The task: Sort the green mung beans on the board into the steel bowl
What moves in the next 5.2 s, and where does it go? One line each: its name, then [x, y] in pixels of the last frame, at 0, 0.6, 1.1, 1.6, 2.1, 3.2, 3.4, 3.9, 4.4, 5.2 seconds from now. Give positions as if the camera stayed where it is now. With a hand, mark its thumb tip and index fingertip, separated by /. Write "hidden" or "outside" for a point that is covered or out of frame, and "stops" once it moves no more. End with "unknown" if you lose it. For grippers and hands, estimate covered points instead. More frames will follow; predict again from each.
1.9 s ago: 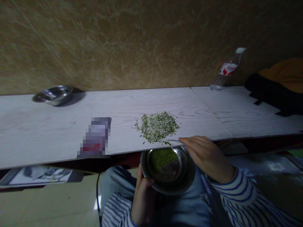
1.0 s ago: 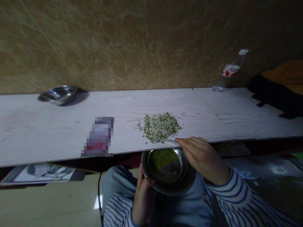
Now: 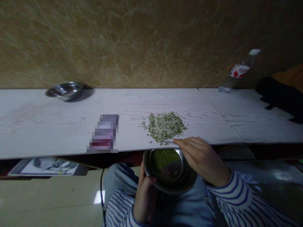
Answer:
steel bowl with green mung beans: [170, 169] [168, 169] [166, 169] [166, 169] [166, 168] [165, 168] [165, 168] [159, 168] [160, 168] [165, 173]
clear plastic scraper: [171, 142] [166, 143] [167, 143] [165, 135] [165, 130] [159, 138] [158, 142] [153, 141] [158, 142] [177, 137]
left hand: [154, 175]/[147, 153] [153, 174]/[145, 151] [151, 175]/[144, 152] [151, 174]/[145, 152] [151, 174]/[146, 152] [150, 174]/[145, 153] [149, 175]/[144, 153] [146, 174]/[142, 153] [146, 175]/[143, 152] [148, 179]/[144, 159]
right hand: [181, 147]/[172, 141] [177, 148]/[167, 142] [178, 148]/[167, 142] [176, 136]/[166, 132] [174, 132]/[166, 128] [171, 143]/[161, 139] [170, 145]/[161, 140] [165, 145]/[155, 141] [170, 147]/[161, 143] [188, 142]/[180, 136]

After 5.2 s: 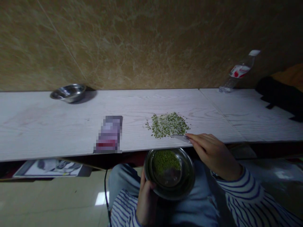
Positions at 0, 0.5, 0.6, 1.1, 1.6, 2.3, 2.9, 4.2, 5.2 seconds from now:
steel bowl with green mung beans: [169, 173] [167, 172] [168, 173] [172, 177] [165, 186] [171, 187] [171, 188] [174, 187] [173, 184]
clear plastic scraper: [182, 137] [187, 138] [187, 137] [188, 139] [180, 164] [178, 185] [178, 186] hidden hidden
left hand: [154, 178]/[148, 160] [151, 176]/[148, 157] [150, 175]/[147, 157] [155, 182]/[152, 161] [145, 193]/[143, 170] [152, 199]/[148, 172] [153, 199]/[150, 172] [154, 199]/[150, 172] [155, 193]/[151, 168]
right hand: [192, 142]/[184, 136] [197, 142]/[188, 136] [197, 142]/[189, 136] [198, 141]/[190, 134] [181, 160]/[177, 161] [170, 165]/[170, 166] [171, 165]/[172, 168] [173, 164]/[170, 167] [173, 135]/[171, 138]

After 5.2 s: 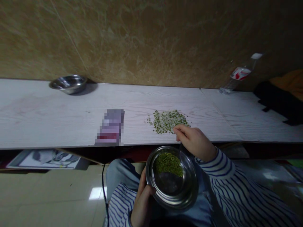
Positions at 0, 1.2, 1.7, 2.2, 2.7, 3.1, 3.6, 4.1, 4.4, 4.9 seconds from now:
steel bowl with green mung beans: [172, 178] [174, 175] [175, 175] [171, 172] [168, 167] [166, 166] [162, 166] [164, 164] [167, 164] [169, 164]
clear plastic scraper: hidden [203, 120] [203, 123] [203, 122] [195, 116] [174, 120] [156, 127] [166, 118] [167, 116] [167, 123]
left hand: [155, 185]/[151, 162] [156, 176]/[153, 159] [157, 175]/[154, 160] [154, 173]/[151, 159] [152, 171]/[149, 153] [150, 170]/[147, 153] [147, 170]/[142, 153] [149, 167]/[145, 151] [152, 166]/[148, 150] [154, 167]/[150, 152]
right hand: [175, 130]/[173, 134] [211, 104]/[207, 110] [208, 116]/[209, 118] [209, 125]/[205, 117] [198, 118]/[196, 112] [179, 121]/[177, 117] [161, 129]/[159, 125] [168, 120]/[167, 117] [172, 116]/[171, 113] [171, 124]/[168, 124]

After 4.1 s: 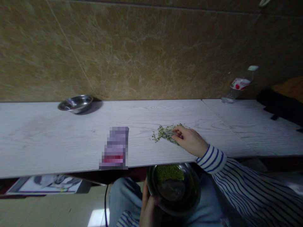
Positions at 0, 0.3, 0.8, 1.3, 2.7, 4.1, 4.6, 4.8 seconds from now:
clear plastic scraper: [171, 134] [172, 132] [173, 140] [175, 144] [187, 153] [180, 152] [183, 156] [184, 153]
right hand: [174, 136]/[172, 133] [178, 132]/[176, 129] [177, 141]/[174, 140] [180, 146]/[177, 145] [195, 159]/[191, 156] [187, 156]/[182, 153] [191, 162]/[187, 159] [192, 159]/[187, 155]

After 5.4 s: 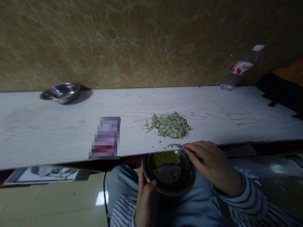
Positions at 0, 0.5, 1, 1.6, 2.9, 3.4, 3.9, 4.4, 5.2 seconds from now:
steel bowl with green mung beans: [169, 172] [168, 172] [168, 172] [168, 172] [159, 173] [161, 174] [163, 172] stops
clear plastic scraper: [178, 147] [175, 148] [174, 149] [171, 149] [156, 144] [164, 138] [164, 129] [161, 134] [165, 145]
left hand: [154, 177]/[146, 159] [154, 177]/[147, 158] [154, 177]/[146, 158] [154, 178]/[146, 158] [143, 179]/[135, 159] [145, 182]/[137, 159] [147, 178]/[138, 160] [147, 178]/[138, 159] [149, 179]/[141, 158]
right hand: [187, 151]/[183, 148] [184, 151]/[179, 148] [183, 153]/[176, 149] [180, 153]/[174, 149] [164, 147]/[158, 144] [171, 142]/[167, 139] [168, 133]/[164, 130] [166, 137]/[161, 134] [173, 149]/[167, 145]

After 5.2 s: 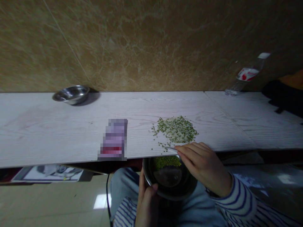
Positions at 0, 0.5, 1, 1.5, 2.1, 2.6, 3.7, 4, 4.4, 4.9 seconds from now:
steel bowl with green mung beans: [170, 177] [170, 177] [170, 177] [168, 177] [166, 177] [162, 176] [169, 182] stops
clear plastic scraper: [172, 149] [174, 146] [170, 148] [169, 147] [164, 148] [156, 148] [177, 147] [179, 144] [171, 145] [171, 143]
left hand: [155, 182]/[147, 161] [157, 182]/[149, 160] [155, 182]/[146, 161] [154, 182]/[146, 162] [151, 183]/[142, 162] [148, 183]/[139, 163] [153, 187]/[147, 166] [152, 183]/[146, 164] [153, 187]/[146, 166] [153, 186]/[147, 166]
right hand: [181, 153]/[174, 149] [182, 151]/[176, 146] [180, 153]/[174, 149] [178, 151]/[172, 147] [172, 152]/[166, 148] [164, 151]/[158, 148] [185, 149]/[180, 145] [188, 149]/[181, 143] [178, 147]/[172, 142] [180, 144]/[174, 139]

